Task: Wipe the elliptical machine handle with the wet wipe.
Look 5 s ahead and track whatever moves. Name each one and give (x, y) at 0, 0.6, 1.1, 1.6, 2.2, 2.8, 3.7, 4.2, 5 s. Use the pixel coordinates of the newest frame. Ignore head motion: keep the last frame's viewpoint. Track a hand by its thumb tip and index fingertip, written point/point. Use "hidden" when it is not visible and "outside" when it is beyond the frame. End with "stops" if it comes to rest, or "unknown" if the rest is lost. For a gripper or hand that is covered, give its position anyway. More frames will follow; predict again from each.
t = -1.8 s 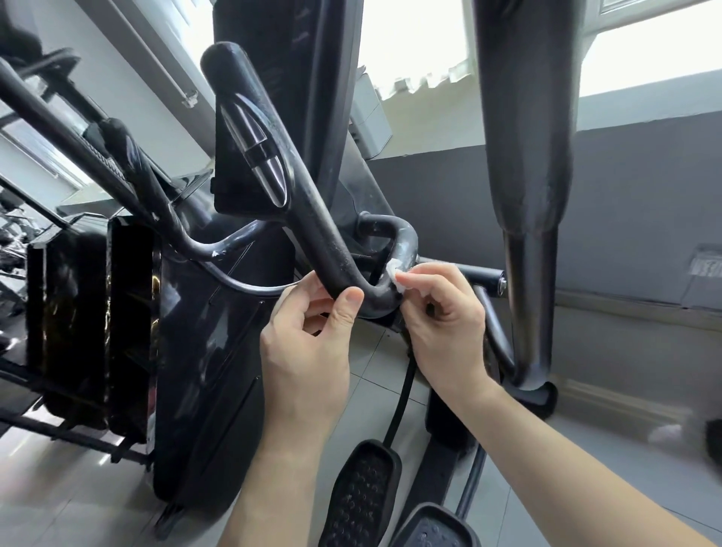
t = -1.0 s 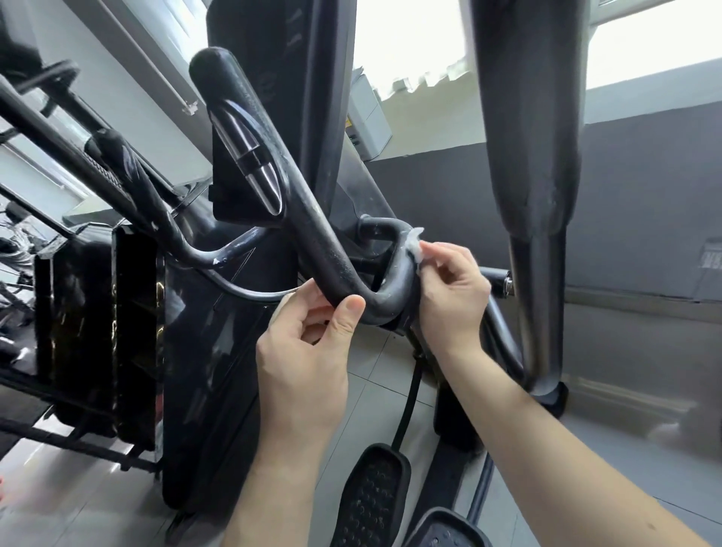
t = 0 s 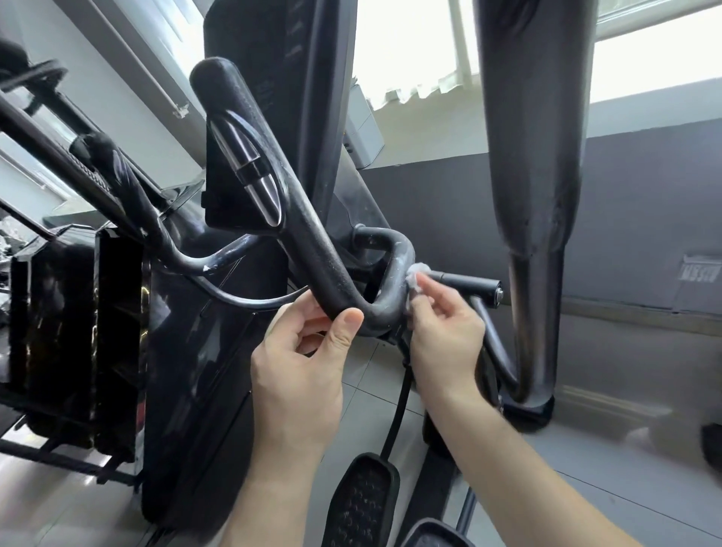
small crumpled white wet wipe: (414, 279) (413, 291) (404, 302) (407, 335) (341, 368) (352, 334) (357, 304) (375, 271) (373, 235)
left hand: (352, 308)/(342, 287) (354, 307)/(345, 292) (345, 312)/(338, 293) (336, 319)/(326, 308) (327, 376)/(331, 374) (344, 328)/(348, 316) (354, 306)/(356, 293) (366, 269)/(373, 264) (368, 232)/(375, 237)
right hand: (415, 295)/(411, 278) (411, 298)/(400, 298) (406, 310)/(405, 308) (410, 334)/(407, 339) (378, 396)/(344, 383) (374, 333)/(350, 310) (367, 330)/(346, 312) (362, 331)/(355, 313) (357, 329)/(344, 314)

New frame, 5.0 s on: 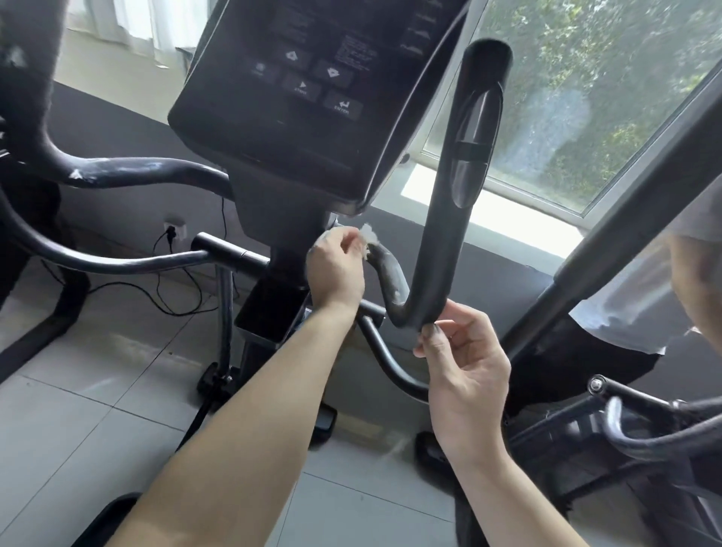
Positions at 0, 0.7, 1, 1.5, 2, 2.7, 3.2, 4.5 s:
small crumpled white wet wipe: (367, 237) (336, 237) (344, 232) (360, 234) (371, 242) (344, 233) (342, 236) (363, 235)
left hand: (366, 233)/(365, 240) (330, 239)/(332, 242) (343, 241)/(343, 229) (356, 242)/(354, 234) (361, 243)/(359, 245) (338, 247)/(343, 236) (342, 253)/(343, 245) (359, 239)/(366, 226)
right hand: (429, 322)/(432, 305) (426, 326)/(433, 309) (423, 327)/(435, 308) (422, 327)/(436, 307) (422, 326)/(434, 308) (423, 323)/(434, 308) (420, 325)/(432, 307) (416, 330)/(430, 307)

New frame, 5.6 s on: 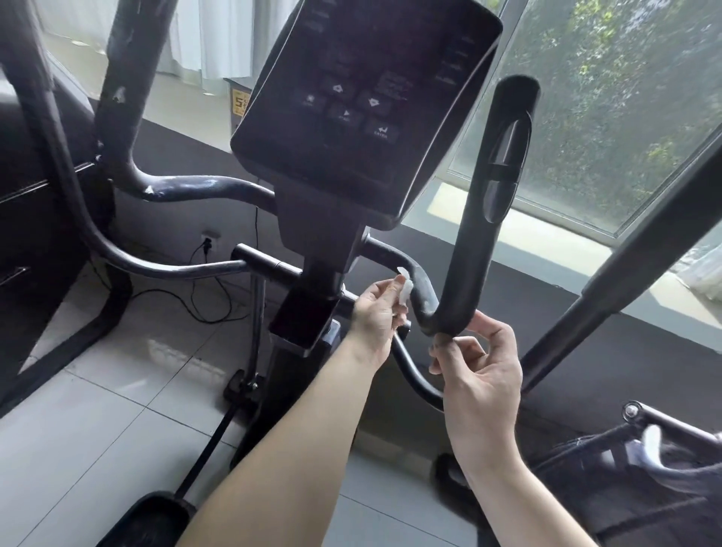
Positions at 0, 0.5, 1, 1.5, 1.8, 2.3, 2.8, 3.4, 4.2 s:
small crumpled white wet wipe: (404, 288) (392, 273) (427, 295) (426, 285) (426, 289) (425, 309) (424, 312) (465, 370) (445, 315)
left hand: (402, 280)/(399, 286) (390, 271)/(394, 275) (419, 293)/(422, 297) (421, 281)/(425, 287) (422, 287)/(425, 286) (421, 314)/(422, 309) (421, 321)/(423, 315) (466, 367)/(464, 361) (477, 305)/(468, 299)
right hand: (441, 335)/(457, 316) (439, 336)/(456, 317) (439, 335)/(456, 316) (442, 338)/(456, 315) (441, 339)/(456, 317) (441, 345)/(457, 318) (442, 345)/(457, 316) (478, 370)/(466, 357) (451, 318)/(442, 316)

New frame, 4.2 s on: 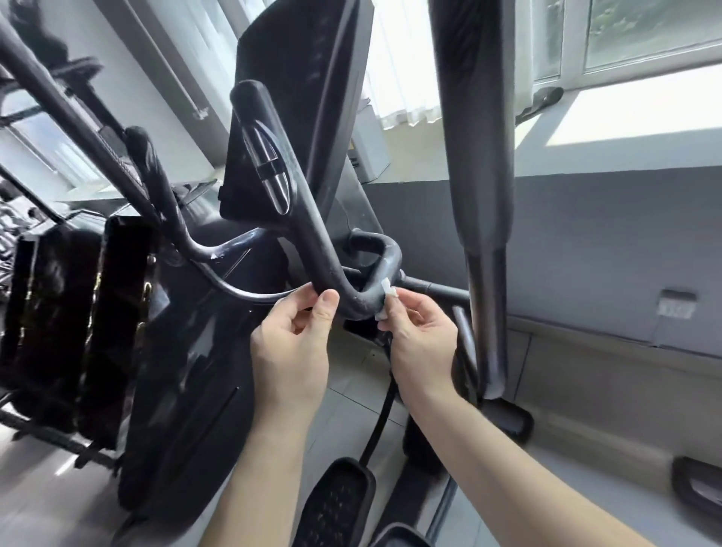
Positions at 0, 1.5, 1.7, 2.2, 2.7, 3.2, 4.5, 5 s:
small crumpled white wet wipe: (386, 293) (364, 326) (365, 321) (369, 301) (393, 290) (405, 264) (394, 297) (395, 304)
left hand: (328, 286)/(327, 282) (306, 292)/(323, 285) (307, 291)/(322, 286) (328, 290)/(325, 284) (342, 291)/(329, 287) (344, 291)/(330, 288) (328, 292)/(326, 287) (330, 300)/(327, 289)
right hand: (391, 295)/(387, 294) (368, 329)/(365, 330) (365, 327)/(362, 322) (383, 306)/(376, 291) (403, 291)/(394, 276) (413, 262)/(411, 256) (398, 297)/(395, 289) (398, 298)/(395, 291)

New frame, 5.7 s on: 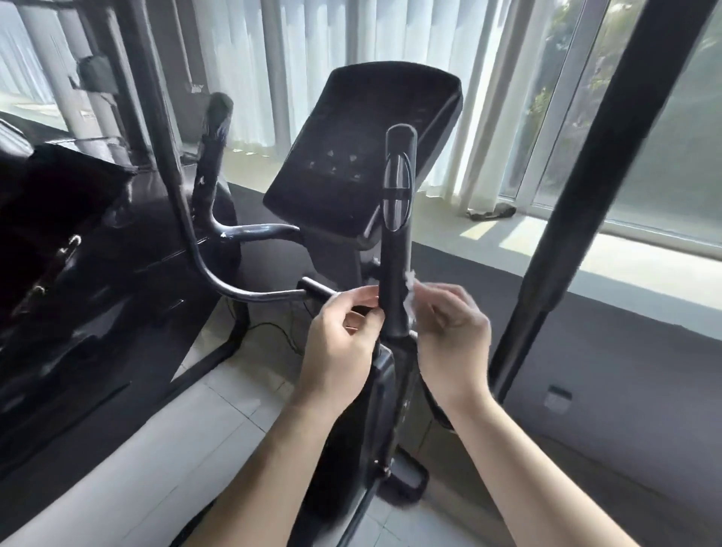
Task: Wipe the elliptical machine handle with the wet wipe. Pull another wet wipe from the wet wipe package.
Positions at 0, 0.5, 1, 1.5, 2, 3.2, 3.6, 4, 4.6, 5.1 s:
small crumpled white wet wipe: (410, 295) (290, 417) outside outside hidden hidden hidden hidden hidden hidden
left hand: (377, 310)/(385, 292) (291, 427)/(293, 415) outside outside unknown
right hand: (417, 301)/(408, 289) (300, 420)/(302, 428) outside outside unknown

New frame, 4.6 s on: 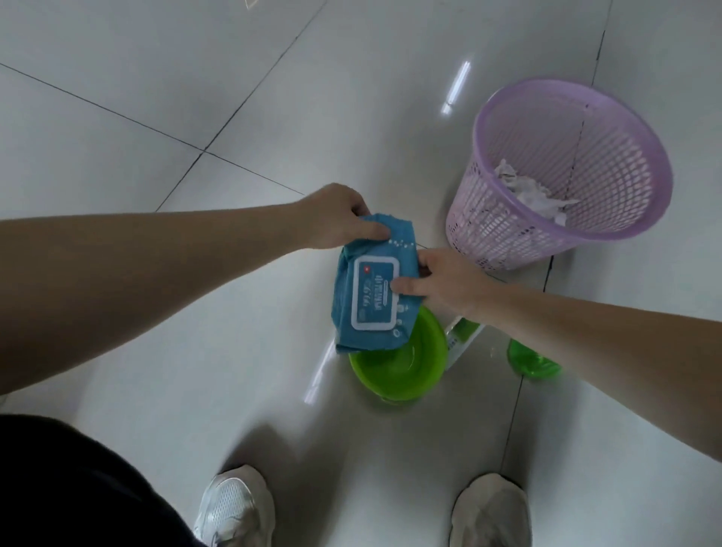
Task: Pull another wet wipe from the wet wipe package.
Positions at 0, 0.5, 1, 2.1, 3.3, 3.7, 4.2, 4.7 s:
blue wet wipe package with white flip lid: (376, 286) (388, 249) (397, 240) (404, 232) (395, 217) (403, 210) (387, 222) (396, 228)
left hand: (391, 231)/(366, 231) (410, 251)/(375, 253) (376, 236)/(364, 232) (393, 243)/(406, 237) (373, 225)/(376, 214) (384, 219)/(385, 209) (376, 220)/(385, 217) (383, 223)/(393, 220)
right hand: (389, 286)/(388, 273) (401, 240)/(401, 242) (415, 226)/(412, 223) (404, 238)/(410, 253) (407, 206)/(413, 221) (403, 221)/(415, 244) (392, 234)/(387, 235) (394, 238)/(396, 249)

